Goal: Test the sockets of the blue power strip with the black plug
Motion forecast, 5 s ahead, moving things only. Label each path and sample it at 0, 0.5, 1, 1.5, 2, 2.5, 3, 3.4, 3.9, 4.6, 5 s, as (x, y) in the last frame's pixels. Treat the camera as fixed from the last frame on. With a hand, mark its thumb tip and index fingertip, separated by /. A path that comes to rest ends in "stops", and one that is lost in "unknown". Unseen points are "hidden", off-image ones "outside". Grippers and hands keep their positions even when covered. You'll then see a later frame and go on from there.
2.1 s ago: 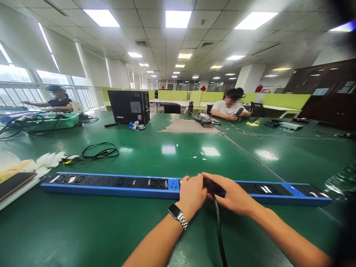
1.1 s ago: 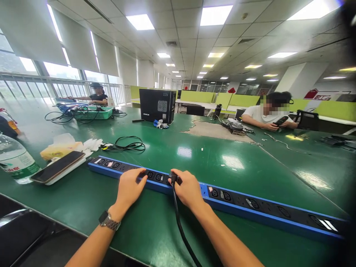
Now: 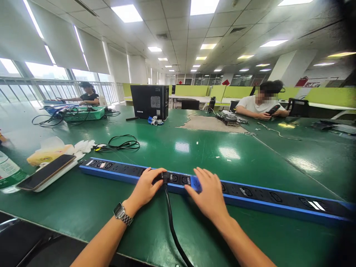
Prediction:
black plug with thick cord: (165, 177) (164, 174) (163, 176) (197, 179) (210, 177) (243, 187) (239, 191) (244, 183) (159, 171) (162, 174) (202, 178)
left hand: (160, 180)/(166, 172) (160, 175)/(165, 168) (165, 174)/(167, 170) (197, 183)/(200, 176) (193, 191)/(196, 166) (195, 192)/(196, 168) (208, 195)/(209, 173) (241, 183)/(250, 176) (160, 173)/(163, 168) (162, 182)/(162, 157) (166, 185)/(162, 158)
right hand: (187, 185)/(193, 170) (206, 183)/(207, 180) (208, 181)/(208, 177) (216, 179)/(212, 176) (210, 176)/(208, 168) (238, 186)/(236, 179) (236, 191)/(233, 182) (230, 198)/(238, 180) (227, 198)/(238, 181) (161, 178)/(163, 167) (196, 175)/(196, 170)

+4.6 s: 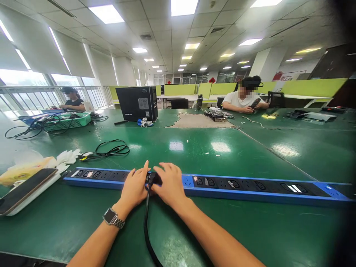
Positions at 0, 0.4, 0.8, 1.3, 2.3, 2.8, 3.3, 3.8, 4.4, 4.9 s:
black plug with thick cord: (152, 178) (191, 177) (191, 179) (191, 182) (233, 183) (235, 185) (195, 181) (190, 181) (229, 182) (232, 183)
left hand: (153, 186)/(150, 160) (157, 189)/(151, 161) (158, 188)/(153, 163) (187, 186)/(196, 177) (228, 183)/(230, 179) (230, 187)/(232, 179) (168, 173)/(169, 169) (180, 182)/(180, 170) (227, 183)/(231, 176) (216, 197)/(215, 170)
right hand: (151, 183)/(152, 171) (185, 176)/(185, 170) (187, 180)/(187, 176) (203, 190)/(212, 171) (225, 190)/(229, 174) (228, 192)/(229, 174) (195, 181)/(190, 173) (192, 187)/(192, 169) (234, 191)/(232, 176) (228, 187)/(225, 176)

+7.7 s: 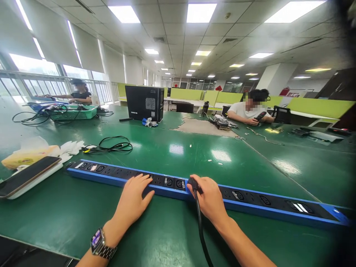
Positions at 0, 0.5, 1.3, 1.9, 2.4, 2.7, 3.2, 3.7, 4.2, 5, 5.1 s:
black plug with thick cord: (193, 183) (194, 187) (232, 189) (235, 188) (192, 186) (195, 187) (229, 191) (235, 196) (207, 185) (197, 186) (208, 184)
left hand: (150, 190)/(152, 180) (191, 197)/(198, 177) (228, 193)/(232, 186) (180, 195)/(177, 174) (182, 192)/(182, 174) (193, 189)/(199, 183) (230, 193)/(235, 186) (226, 212)/(230, 181) (183, 194)/(180, 176) (192, 187)/(203, 180) (202, 188)/(212, 179)
right hand: (189, 184)/(189, 178) (212, 202)/(223, 181) (234, 206)/(238, 188) (230, 192)/(230, 182) (193, 189)/(189, 181) (220, 200)/(230, 182) (235, 204)/(240, 188) (228, 197)/(224, 184) (205, 188)/(203, 179) (227, 201)/(234, 184) (229, 203)/(236, 185)

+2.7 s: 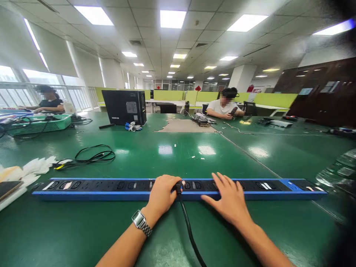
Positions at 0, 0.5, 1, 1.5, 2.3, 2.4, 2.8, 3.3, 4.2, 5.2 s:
black plug with thick cord: (179, 187) (209, 185) (215, 188) (189, 183) (180, 186) (189, 181) (214, 184) (211, 187) (178, 187) (216, 187)
left hand: (177, 189)/(182, 182) (210, 187)/(213, 179) (208, 205)/(209, 175) (169, 196)/(164, 178) (175, 188)/(185, 178) (185, 186)/(193, 176) (209, 187)/(216, 179) (198, 194)/(204, 173) (175, 193)/(180, 177) (210, 191)/(211, 175)
right hand: (203, 194)/(210, 175) (216, 195)/(219, 180) (209, 190)/(205, 179) (187, 186)/(185, 177) (209, 195)/(214, 177) (211, 196)/(216, 178) (212, 195)/(216, 179) (211, 191)/(209, 178) (183, 194)/(181, 177) (214, 196)/(214, 178)

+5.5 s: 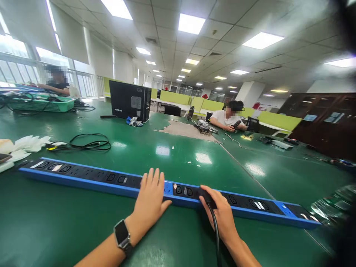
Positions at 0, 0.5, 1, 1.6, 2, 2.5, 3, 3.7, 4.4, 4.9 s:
black plug with thick cord: (206, 196) (172, 186) (174, 185) (175, 189) (204, 194) (203, 193) (173, 185) (189, 184) (207, 193) (204, 187)
left hand: (169, 201)/(168, 178) (159, 199)/(160, 179) (158, 197)/(160, 179) (172, 194)/(180, 184) (202, 196)/(207, 187) (198, 203)/(203, 186) (146, 179)/(148, 171) (185, 188)/(193, 178) (200, 196)/(206, 188) (160, 188)/(160, 172)
right hand: (203, 198)/(202, 189) (169, 188)/(169, 181) (171, 188)/(170, 179) (192, 198)/(195, 178) (223, 198)/(222, 192) (202, 199)/(201, 183) (169, 187)/(169, 179) (210, 206)/(217, 190) (203, 199)/(204, 182) (197, 190)/(197, 180)

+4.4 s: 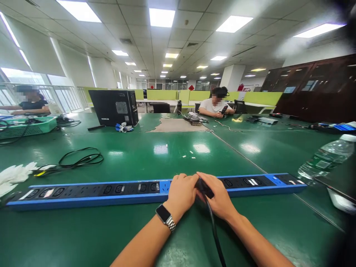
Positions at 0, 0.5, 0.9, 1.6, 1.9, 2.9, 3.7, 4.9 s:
black plug with thick cord: (201, 185) (196, 179) (165, 188) (201, 183) (204, 185) (167, 187) (200, 182) (167, 187)
left hand: (195, 188)/(200, 179) (156, 190)/(153, 174) (158, 198)/(157, 182) (198, 185)/(201, 177) (201, 189)/(203, 183) (153, 199)/(151, 180) (198, 185)/(202, 177) (157, 200)/(153, 180)
right hand: (198, 191)/(197, 174) (190, 184)/(189, 174) (163, 191)/(161, 183) (208, 184)/(206, 177) (209, 189)/(203, 179) (165, 190)/(162, 183) (214, 183)/(212, 177) (163, 187)/(163, 179)

